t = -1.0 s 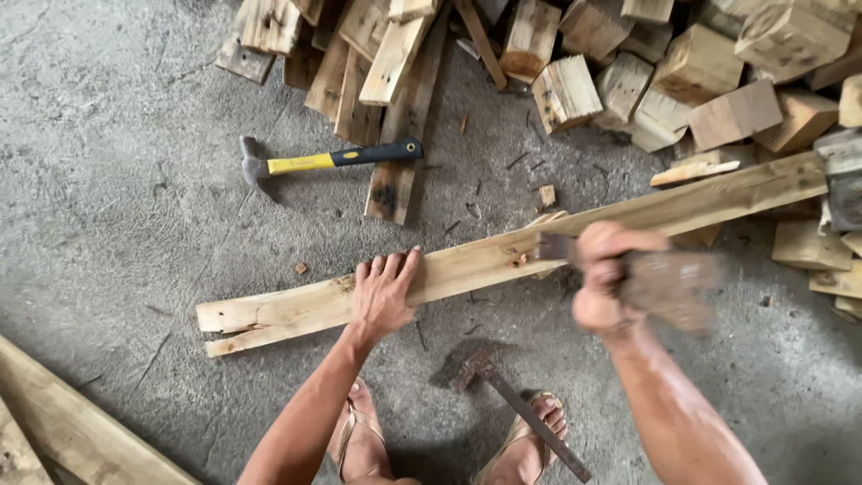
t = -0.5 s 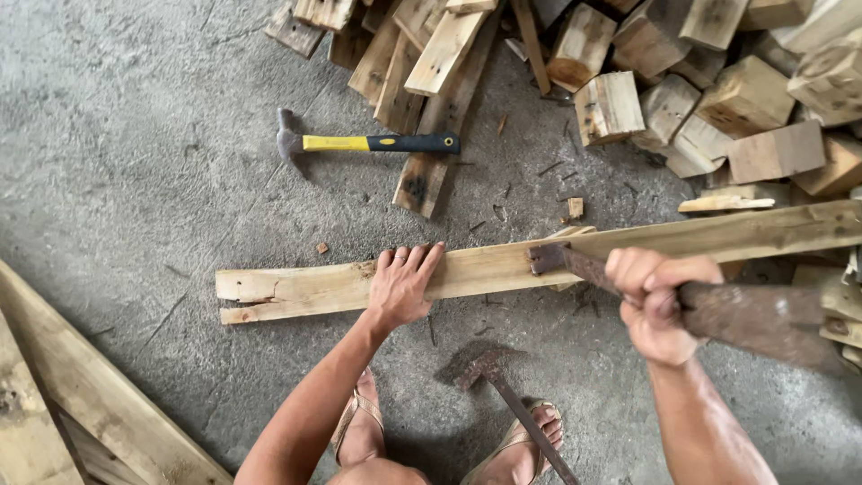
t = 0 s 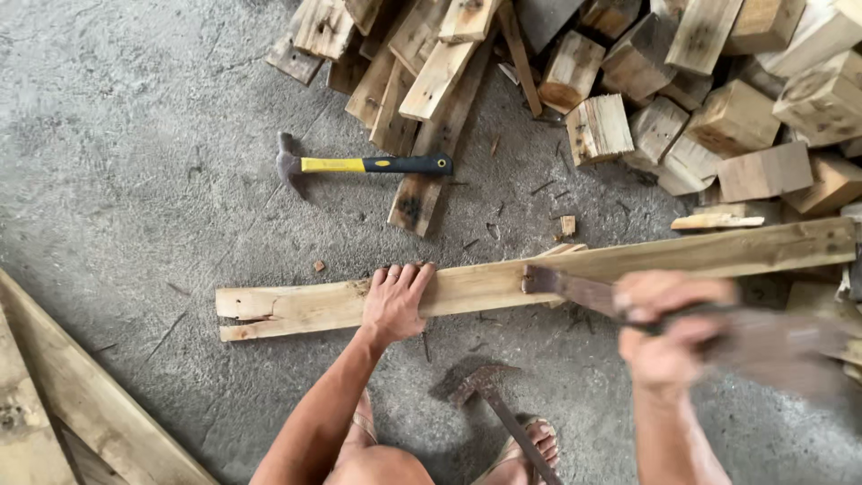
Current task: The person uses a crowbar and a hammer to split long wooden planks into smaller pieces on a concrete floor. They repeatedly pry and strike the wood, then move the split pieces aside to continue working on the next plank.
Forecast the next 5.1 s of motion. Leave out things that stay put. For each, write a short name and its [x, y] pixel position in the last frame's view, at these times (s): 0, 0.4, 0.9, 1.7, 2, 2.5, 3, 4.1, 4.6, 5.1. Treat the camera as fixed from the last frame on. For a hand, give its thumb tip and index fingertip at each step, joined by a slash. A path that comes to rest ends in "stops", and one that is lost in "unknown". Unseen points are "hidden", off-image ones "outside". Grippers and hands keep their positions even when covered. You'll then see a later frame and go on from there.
long pale wooden plank with a split end: [520, 283] [524, 282] [533, 279] [528, 281] [536, 279] [499, 285] [285, 340] [257, 314] [272, 316] [275, 321]
flat rusty crowbar: [660, 315] [633, 304] [728, 309] [689, 323] [699, 314] [746, 416] [709, 393] [648, 377] stops
rusty all-metal claw hammer: [509, 422] [509, 422] [509, 422] [509, 422] [509, 422] [509, 422] [509, 422] [509, 422] [598, 403] [631, 338]
left hand: [416, 315]/[429, 261] [425, 312]/[440, 258] [423, 300]/[438, 251] [420, 311]/[437, 257] [425, 307]/[438, 256] [388, 316]/[397, 265] [223, 356]/[204, 302] [377, 323]/[396, 263] [383, 322]/[409, 265] [389, 328]/[413, 266]
right hand: [712, 327]/[677, 317] [692, 310]/[650, 296] outside/[832, 313] [826, 338]/[770, 335] outside/[806, 335] [783, 410]/[762, 404] [723, 365]/[720, 375] [481, 426]/[500, 385] [565, 405]/[576, 381] [611, 332]/[636, 309]

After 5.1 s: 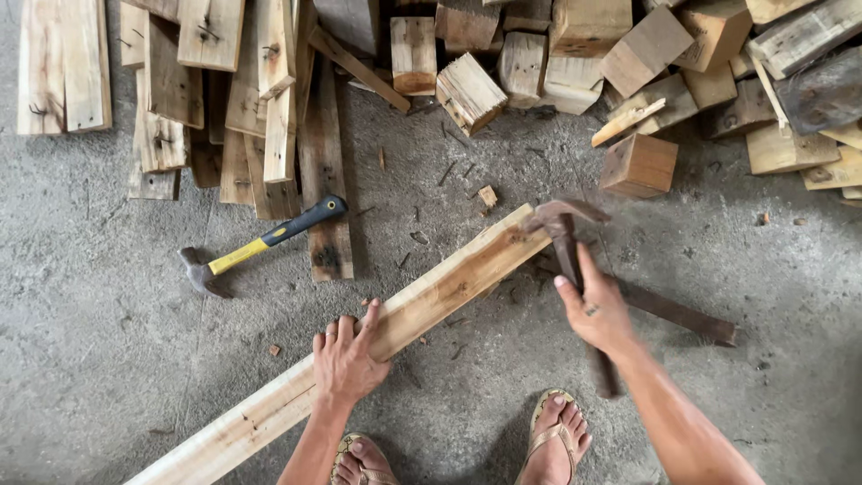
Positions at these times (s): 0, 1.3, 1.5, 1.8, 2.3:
long pale wooden plank with a split end: [267, 412] [212, 478] stops
rusty all-metal claw hammer: [576, 279] [530, 313] [513, 322] [541, 329] [515, 322]
left hand: [382, 363]/[374, 298] [334, 414]/[323, 352] stops
right hand: [574, 274]/[590, 239] [528, 319]/[540, 283] [519, 324]/[531, 291] [524, 329]/[535, 299] [516, 318]/[523, 270]

